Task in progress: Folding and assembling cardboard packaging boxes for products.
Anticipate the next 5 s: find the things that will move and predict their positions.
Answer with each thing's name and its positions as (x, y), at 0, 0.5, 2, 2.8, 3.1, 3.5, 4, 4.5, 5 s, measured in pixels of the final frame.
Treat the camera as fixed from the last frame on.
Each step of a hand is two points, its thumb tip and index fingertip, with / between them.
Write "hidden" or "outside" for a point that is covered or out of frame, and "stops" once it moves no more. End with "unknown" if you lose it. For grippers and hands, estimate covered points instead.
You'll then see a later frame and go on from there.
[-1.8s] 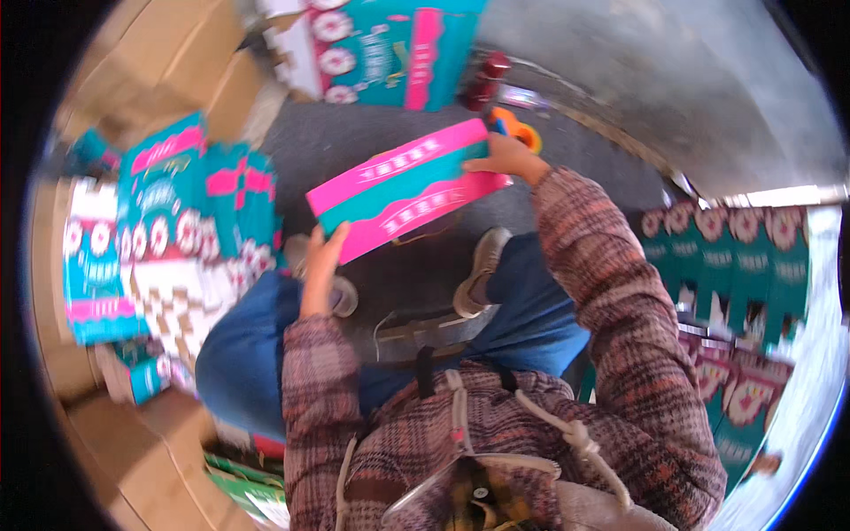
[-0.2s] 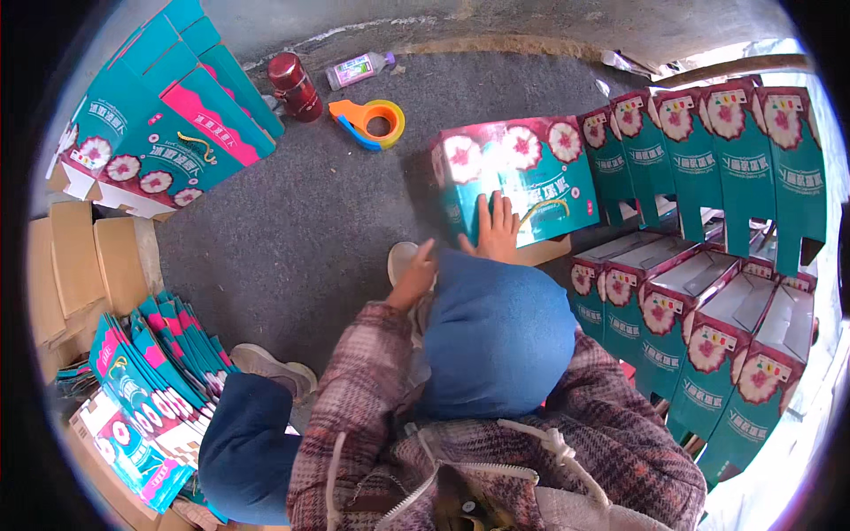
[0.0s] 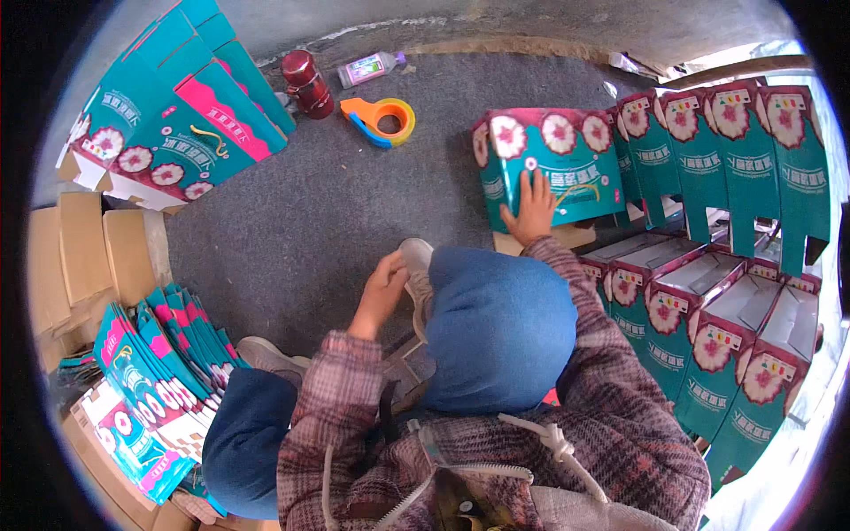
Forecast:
teal and pink cardboard gift box: (551, 170) (493, 441) stops
teal and pink cardboard gift box: (143, 378) (143, 378) (144, 416) (231, 403) (227, 391) (257, 352) (269, 321) (266, 311) (267, 301)
left hand: (406, 268)/(401, 248) (354, 386)/(335, 350) (168, 445)/(163, 437) (181, 465)/(169, 444) (171, 445)/(150, 418) (250, 404)/(173, 364) (242, 398)/(193, 386) (297, 420)/(254, 400) (324, 417)/(278, 386)
right hand: (503, 204)/(525, 168) (530, 171)/(529, 147) (332, 349)/(309, 320) (248, 329)/(173, 301) (240, 374)/(242, 331) (184, 328)/(204, 316) (242, 233)/(265, 235) (252, 173)/(235, 123) (195, 139)/(214, 119)

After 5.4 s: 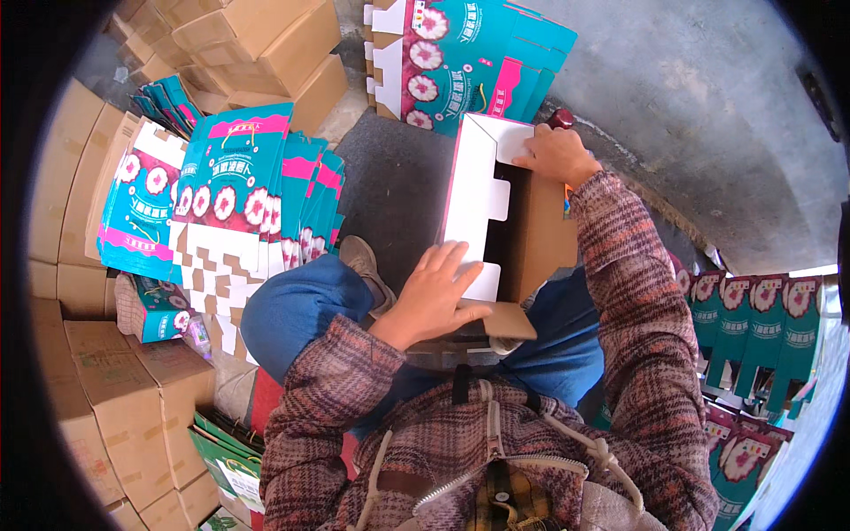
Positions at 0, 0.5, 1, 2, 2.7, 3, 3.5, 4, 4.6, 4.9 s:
teal and pink cardboard gift box: (507, 212) (505, 212) (489, 224) (460, 213) (463, 230) (485, 255) (476, 203) (479, 227) (485, 231) (476, 226)
left hand: (483, 307)/(480, 258) (477, 248)/(473, 224) (486, 300)/(494, 272) (448, 270)/(442, 238) (353, 228)/(372, 230) (386, 241)/(408, 242) (365, 235)/(387, 230) (408, 247)/(392, 230) (438, 254)/(418, 245) (427, 260)/(411, 252)
right hand: (518, 159)/(535, 147) (524, 161)/(531, 147) (551, 182)/(558, 177) (509, 231)/(498, 202) (549, 152)/(532, 172) (559, 172)/(545, 179) (574, 178)/(557, 176) (542, 183)/(543, 189) (533, 164)/(537, 170) (524, 152)/(535, 162)

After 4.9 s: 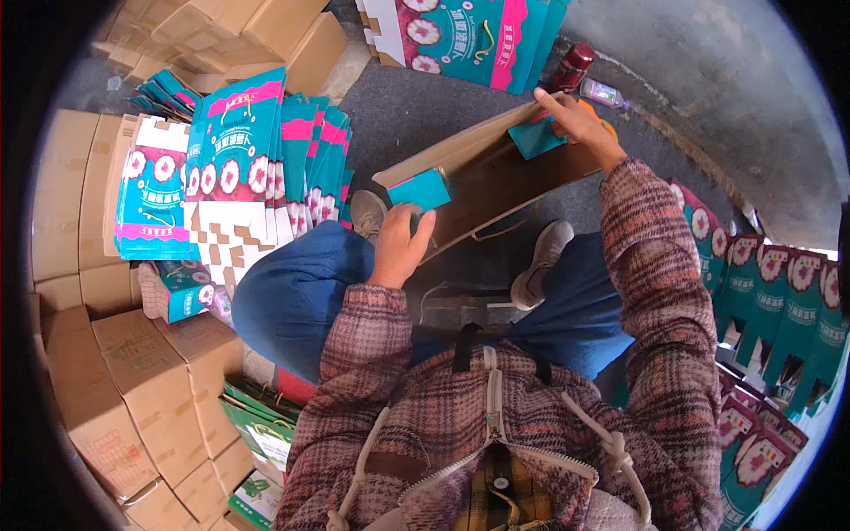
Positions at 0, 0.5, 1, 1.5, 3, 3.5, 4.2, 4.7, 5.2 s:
teal and pink cardboard gift box: (485, 173) (492, 186) (489, 182) (479, 182) (705, 191) (709, 248) (718, 245) (710, 242) (710, 242)
left hand: (430, 213)/(415, 205) (379, 227)/(380, 206) (419, 215)/(405, 197) (430, 219)/(411, 194) (643, 204)/(644, 159) (663, 265)/(670, 242) (581, 266)/(589, 220) (280, 216)/(286, 208) (269, 188)/(274, 183)
right hand: (533, 87)/(552, 100) (548, 144)/(557, 110) (549, 155)/(555, 120) (541, 156)/(553, 150) (732, 263)/(745, 253) (714, 324)/(723, 325) (686, 241)/(710, 223) (701, 180)/(703, 148) (551, 200)/(546, 170)

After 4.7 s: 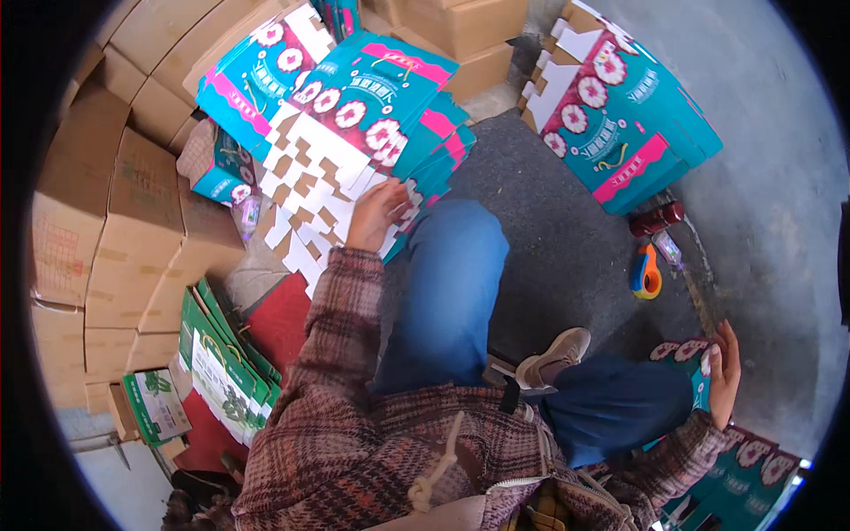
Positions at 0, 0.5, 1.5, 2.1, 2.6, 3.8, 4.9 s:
teal and pink cardboard gift box: (359, 106) (359, 105) (358, 76) (602, 218) (585, 260) (572, 268) (599, 314)
left hand: (393, 181)/(398, 178) (374, 149)/(378, 147) (341, 132)/(349, 129) (582, 211)/(580, 196) (570, 338)/(585, 322) (581, 260)/(562, 220) (559, 255)/(566, 244)
right hand: (717, 342)/(728, 321) (611, 307)/(619, 284) (607, 299)/(614, 277) (685, 258)/(670, 232) (682, 260)/(656, 243) (610, 262)/(593, 256) (627, 275)/(632, 267)

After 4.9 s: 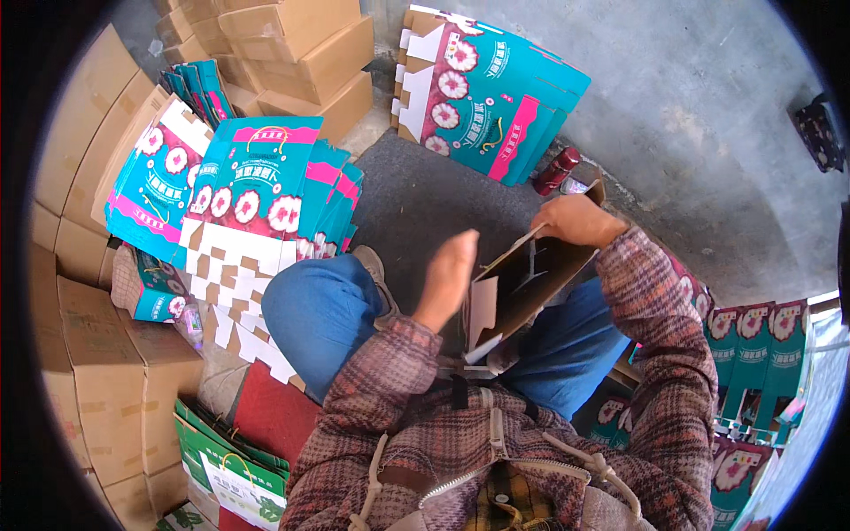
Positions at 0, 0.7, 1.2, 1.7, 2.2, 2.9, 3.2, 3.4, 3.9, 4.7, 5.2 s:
teal and pink cardboard gift box: (531, 279) (515, 212) (524, 229) (520, 227) (517, 223) (518, 219) (505, 223) (494, 224) (499, 231) (495, 235) (498, 239)
left hand: (468, 244)/(473, 232) (482, 260)/(448, 210) (465, 291)/(500, 255) (465, 290)/(501, 257) (500, 302)/(497, 257) (533, 310)/(529, 271) (506, 291)/(508, 264) (464, 288)/(475, 263) (462, 288)/(451, 274) (484, 292)/(475, 265) (480, 290)/(470, 259)
right hand: (541, 234)/(543, 224) (543, 186)/(538, 202) (566, 189)/(559, 201) (553, 143)/(559, 119) (522, 158)/(533, 158) (541, 171)/(545, 158) (554, 172)/(556, 170) (560, 197)/(565, 201) (579, 209)/(580, 211) (533, 266)/(524, 231) (536, 255)/(535, 227)

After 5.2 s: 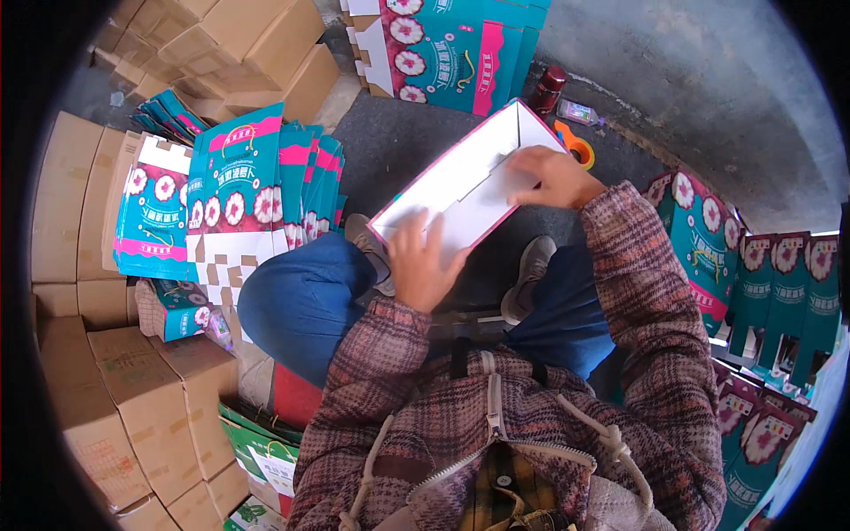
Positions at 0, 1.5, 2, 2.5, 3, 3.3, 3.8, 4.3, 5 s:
teal and pink cardboard gift box: (467, 183) (473, 191) (467, 188) (466, 196) (465, 198) (466, 198) (479, 197) (561, 120) (724, 233)
left hand: (458, 244)/(438, 213) (373, 222)/(382, 211) (416, 206)/(399, 208) (382, 212)/(378, 208) (411, 233)/(401, 217) (414, 231)/(412, 219) (400, 212)/(409, 220) (473, 170)/(461, 145) (683, 281)/(688, 241)
right hand: (517, 193)/(512, 162) (542, 141)/(535, 155) (502, 145)/(520, 153) (527, 163)/(534, 133) (524, 159)/(536, 129) (523, 165)/(534, 179) (531, 174)/(549, 157) (663, 125)/(667, 127) (763, 312)/(754, 306)

